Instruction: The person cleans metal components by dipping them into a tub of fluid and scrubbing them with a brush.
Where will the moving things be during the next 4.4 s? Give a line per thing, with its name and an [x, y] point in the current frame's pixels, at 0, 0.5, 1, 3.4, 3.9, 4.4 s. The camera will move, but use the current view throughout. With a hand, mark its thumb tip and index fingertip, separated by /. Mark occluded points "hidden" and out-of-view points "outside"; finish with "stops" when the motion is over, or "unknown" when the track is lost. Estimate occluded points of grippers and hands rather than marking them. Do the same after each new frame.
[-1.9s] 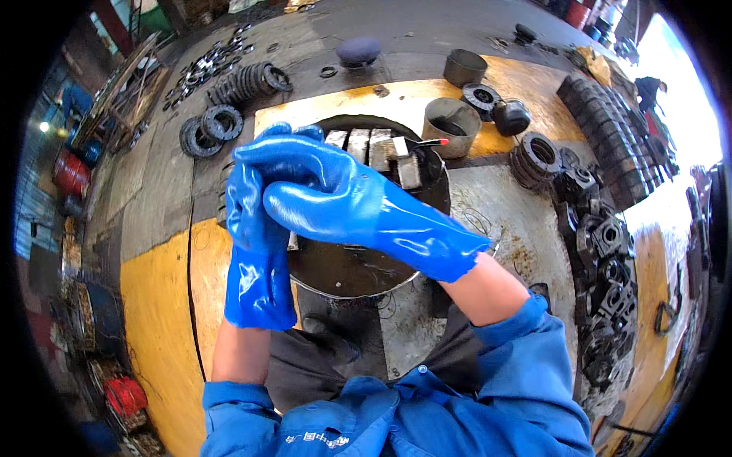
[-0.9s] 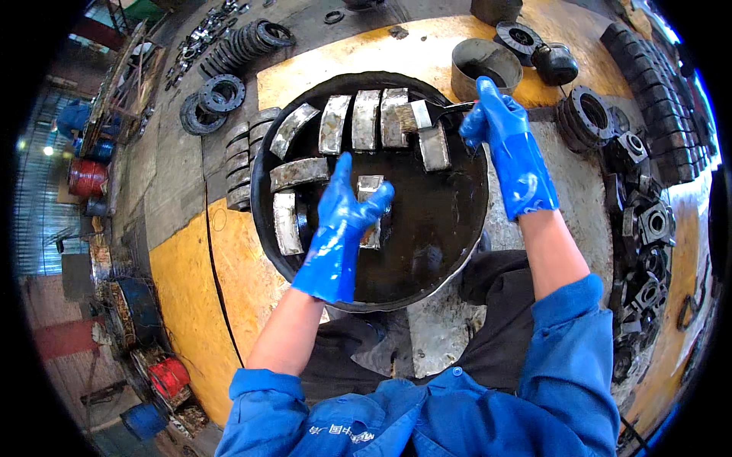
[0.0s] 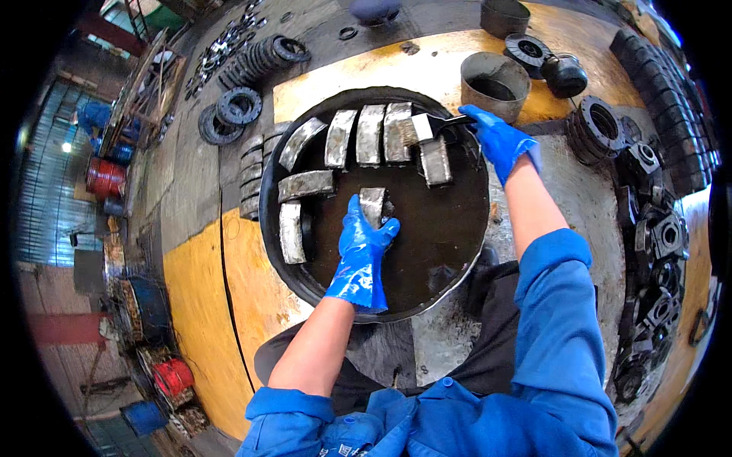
paintbrush with red-tipped black handle: [435, 125] [456, 122] [401, 216] [384, 226] [381, 225] [374, 218]
curved metal block with holes: [373, 208] [374, 206] [356, 204] hidden hidden [356, 201]
left hand: [395, 226]/[351, 197] [396, 221]/[354, 193] [375, 216]/[356, 197] unknown
right hand: [472, 123]/[460, 108] [493, 82]/[481, 79] [427, 174]/[419, 174] [403, 203]/[399, 207] [388, 206]/[384, 210] [390, 248]/[375, 241]

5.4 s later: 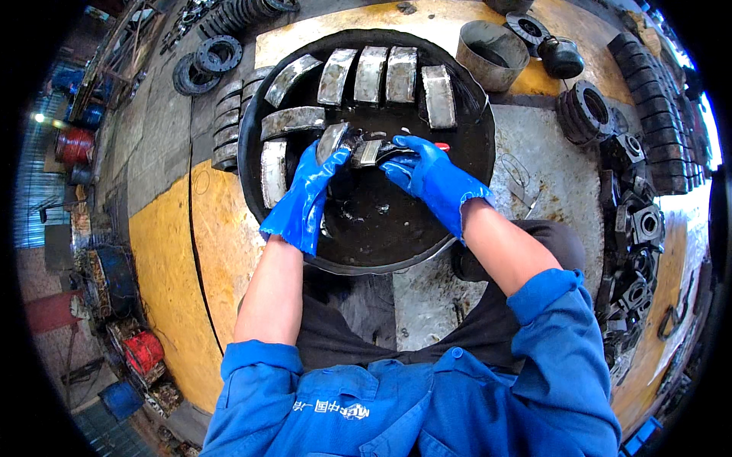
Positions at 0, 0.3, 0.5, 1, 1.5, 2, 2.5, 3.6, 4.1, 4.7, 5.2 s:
paintbrush with red-tipped black handle: [382, 152] [369, 164] [380, 156] [358, 167] [372, 209] [373, 166] [389, 167] [385, 177] [389, 195] [420, 172] [415, 151]
curved metal block with holes: [339, 145] [337, 145] [335, 145] [334, 154] [339, 160] [342, 159] [349, 157] [331, 170] [347, 178] [379, 181] [372, 176]
left hand: [344, 152]/[334, 138] [345, 149]/[335, 135] [342, 150]/[332, 137] [328, 149]/[326, 145] [324, 144]/[332, 145] [327, 143]/[344, 149] [326, 146]/[347, 149] [307, 159]/[332, 153] [322, 167]/[342, 159] [372, 176]/[386, 179] [359, 164]/[377, 175]
right hand: [401, 140]/[391, 142] [373, 155]/[368, 157] [379, 151]/[374, 150] [350, 171]/[344, 160] [377, 221]/[364, 215] [372, 179]/[362, 168] [391, 170]/[380, 161] [396, 178]/[386, 174] [397, 191]/[387, 189] [416, 154]/[409, 146] [420, 129]/[412, 119]

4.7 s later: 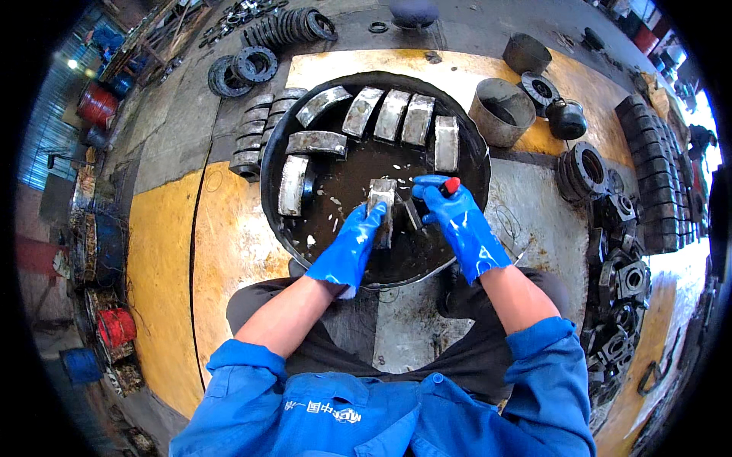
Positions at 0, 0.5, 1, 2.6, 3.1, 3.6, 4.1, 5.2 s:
paintbrush with red-tipped black handle: [421, 206] [420, 186] [401, 194] [355, 179] [416, 195] [411, 177] [417, 159] [414, 168]
curved metal block with holes: [383, 209] [377, 205] [358, 202] [349, 211] [356, 208] [352, 206] [339, 201] [378, 202]
left hand: [378, 203]/[390, 209] [368, 192]/[382, 205] [325, 189]/[346, 186] [312, 196]/[342, 187] [339, 189]/[358, 188] [366, 215]/[372, 218] [391, 228]/[392, 200] [369, 218]/[373, 169]
right hand: [420, 189]/[415, 181] [428, 167]/[422, 158] [407, 173]/[400, 170] [362, 171]/[358, 167] [418, 185]/[414, 185] [414, 166]/[412, 164] [427, 141]/[426, 151] [418, 151]/[412, 151]

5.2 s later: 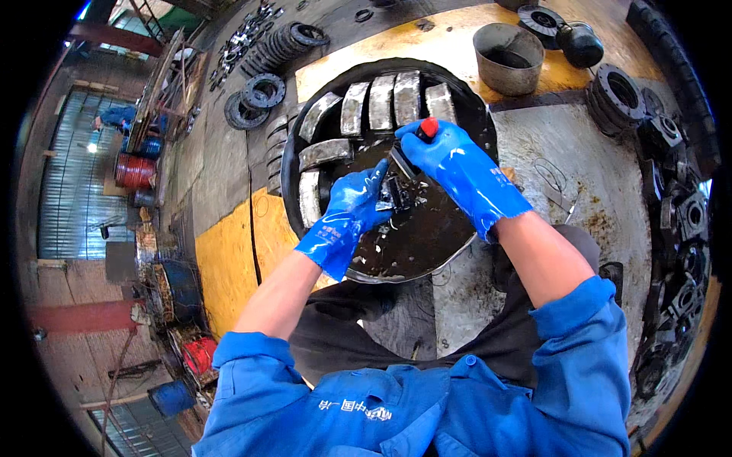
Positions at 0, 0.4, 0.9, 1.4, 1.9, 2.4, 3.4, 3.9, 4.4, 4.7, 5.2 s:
paintbrush with red-tipped black handle: [407, 154] [408, 163] [412, 129] [391, 105] [408, 98] stops
curved metal block with holes: [392, 194] [396, 178] [400, 189] [368, 180] [362, 199] [371, 197] [353, 206] [354, 207] [354, 207] [351, 208] [357, 206]
bent metal rod hook: hidden hidden hidden hidden hidden hidden [374, 188] [367, 186] [345, 200] [353, 191] [365, 198]
left hand: [388, 212]/[380, 164] [389, 206]/[377, 154] [399, 206]/[394, 155] [376, 208]/[341, 175] [372, 225]/[340, 191] [369, 223]/[352, 176] [367, 212]/[333, 178] [352, 191]/[350, 178] [326, 187]/[335, 171] [346, 214]/[325, 178] [348, 237]/[329, 197]
right hand: [400, 138]/[400, 138] [404, 149]/[401, 145] [412, 116]/[409, 113] [398, 107]/[372, 100] [447, 96]/[426, 78] [491, 114]/[495, 113] [392, 146]/[391, 150] [388, 155]/[391, 155] [368, 214]/[358, 188] [376, 205]/[372, 205] [382, 209]/[384, 208]

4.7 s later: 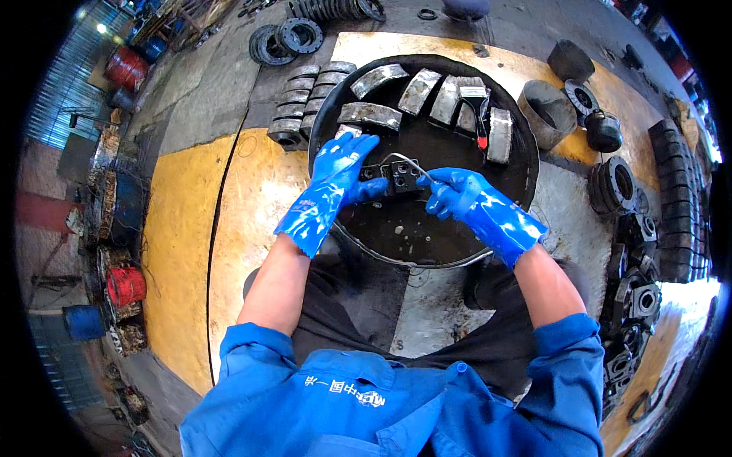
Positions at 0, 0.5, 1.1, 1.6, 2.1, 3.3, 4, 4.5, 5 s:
bent metal rod hook: [412, 163] [412, 176] [413, 168] [410, 169] [411, 174] [425, 177] [417, 182] [416, 180] [436, 176]
left hand: [383, 183]/[377, 139] [362, 207]/[363, 160] [379, 207]/[372, 161] [381, 207]/[372, 159] [382, 202]/[373, 157] stops
right hand: [434, 187]/[422, 185] [428, 193]/[424, 192] [424, 186]/[419, 185] [419, 187]/[414, 187] [420, 193]/[416, 194] [433, 196]/[428, 197] [426, 200]/[420, 203] [426, 199]/[422, 203] [440, 191]/[435, 193]

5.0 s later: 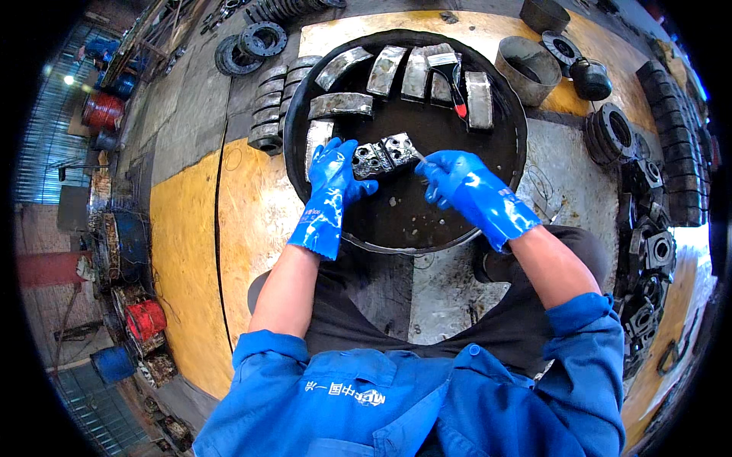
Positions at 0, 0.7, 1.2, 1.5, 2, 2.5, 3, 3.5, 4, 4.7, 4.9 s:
bent metal rod hook: [417, 154] [421, 147] [421, 149] [425, 146] [425, 136] [418, 135] [417, 136] [420, 140] [418, 141] [425, 144] [420, 148]
right hand: [424, 169]/[420, 172] [432, 169]/[430, 171] [431, 167]/[431, 170] [438, 166]/[437, 169] [433, 156]/[431, 160] [423, 156]/[424, 162] [423, 158]/[424, 165] [426, 163]/[425, 169] [426, 162]/[425, 168] [433, 164]/[433, 166] [431, 166]/[434, 166]

